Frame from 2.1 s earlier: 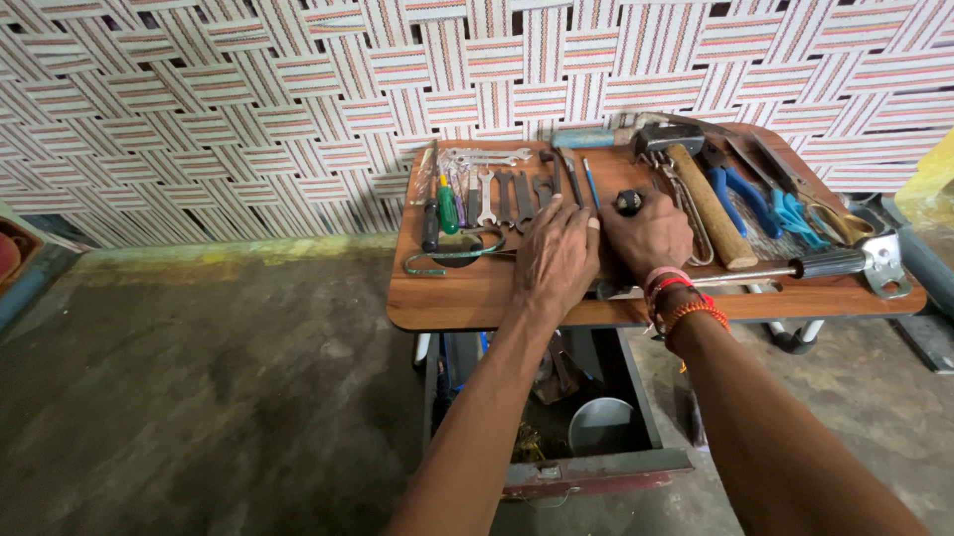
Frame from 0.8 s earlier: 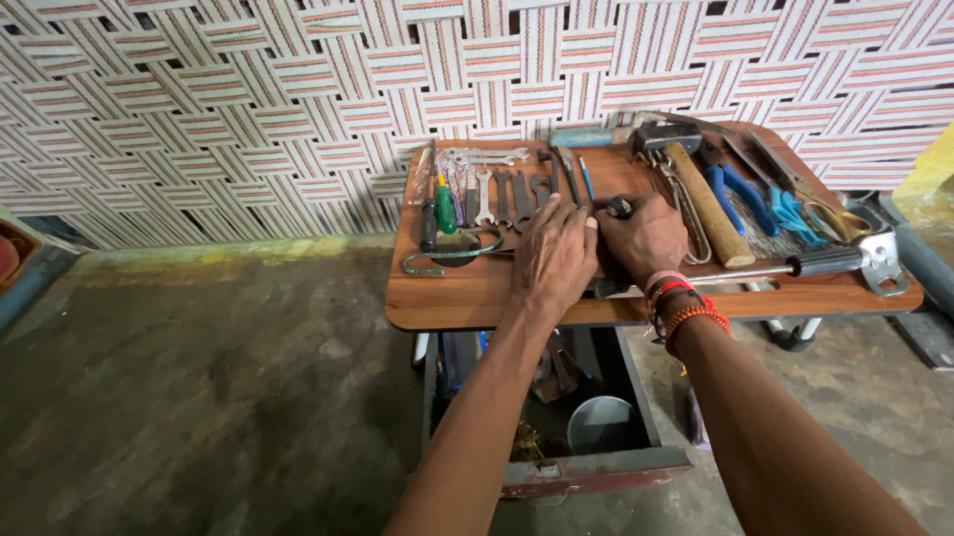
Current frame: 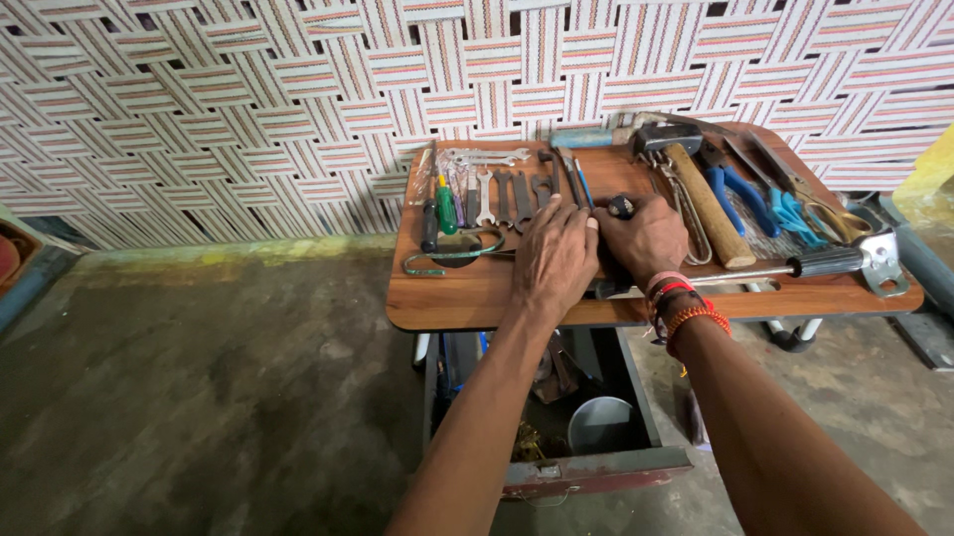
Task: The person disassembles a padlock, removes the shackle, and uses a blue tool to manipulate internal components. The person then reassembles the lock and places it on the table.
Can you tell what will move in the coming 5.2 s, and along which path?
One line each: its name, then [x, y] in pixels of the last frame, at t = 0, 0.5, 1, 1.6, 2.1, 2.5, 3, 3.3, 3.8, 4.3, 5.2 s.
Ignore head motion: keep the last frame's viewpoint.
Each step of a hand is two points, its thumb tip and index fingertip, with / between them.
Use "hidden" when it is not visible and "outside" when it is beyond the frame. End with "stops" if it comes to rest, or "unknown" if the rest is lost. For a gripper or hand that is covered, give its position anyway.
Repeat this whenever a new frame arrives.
black-handled screwdriver: [622, 207] [618, 209] [625, 206] [620, 206] [620, 206] [621, 204] [620, 203] [620, 204] [630, 199] [673, 192] [647, 197]
right hand: [593, 211]/[611, 205] [593, 216]/[615, 209] [598, 210]/[621, 211] [593, 212]/[625, 217] [591, 212]/[624, 219] [591, 211]/[623, 217] [591, 209]/[624, 218] [591, 210]/[625, 216] [607, 199]/[626, 204] [662, 188]/[652, 192] [631, 198]/[616, 205]

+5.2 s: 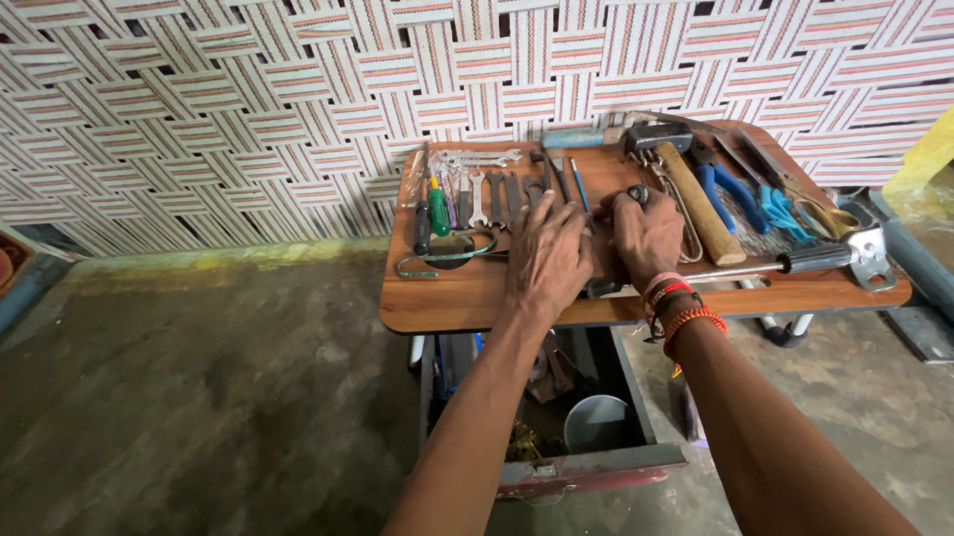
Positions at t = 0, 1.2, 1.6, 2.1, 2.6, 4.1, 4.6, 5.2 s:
black-handled screwdriver: [638, 195] [625, 198] [606, 209] [604, 210] [604, 210] [602, 210] [607, 206] [611, 206]
left hand: [582, 234]/[579, 211] [582, 238]/[566, 204] [581, 249]/[554, 185] [582, 249]/[557, 184] [581, 255]/[560, 186] [578, 250]/[568, 189] stops
right hand: [623, 196]/[608, 204] [598, 200]/[604, 202] [570, 220]/[591, 219] [571, 217]/[599, 223] [572, 213]/[605, 226] [573, 214]/[595, 217] [574, 210]/[596, 213] [584, 213]/[605, 211]

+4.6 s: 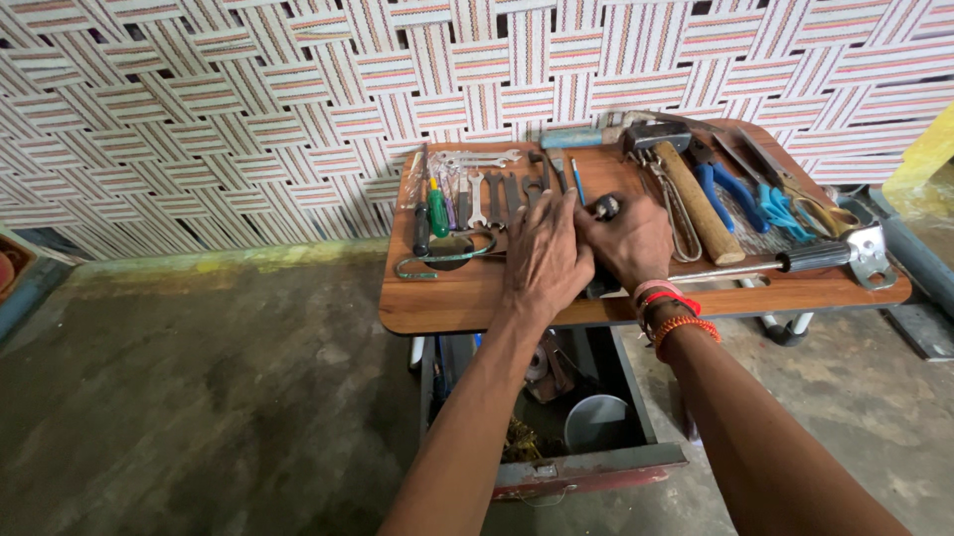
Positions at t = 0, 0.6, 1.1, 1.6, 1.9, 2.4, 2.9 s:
black-handled screwdriver: [605, 207] [609, 207] [609, 207] [609, 206] [609, 206] [613, 202] [630, 197]
left hand: [578, 250]/[564, 189] [580, 245]/[564, 186] [580, 245]/[565, 190] [580, 245]/[565, 189] [580, 244]/[565, 190] [579, 246]/[564, 190] [574, 223]/[566, 182]
right hand: [572, 211]/[594, 214] [582, 214]/[603, 212] [581, 212]/[601, 211] [577, 212]/[601, 214] [578, 211]/[600, 211] [586, 203]/[610, 211] [608, 183]/[619, 194]

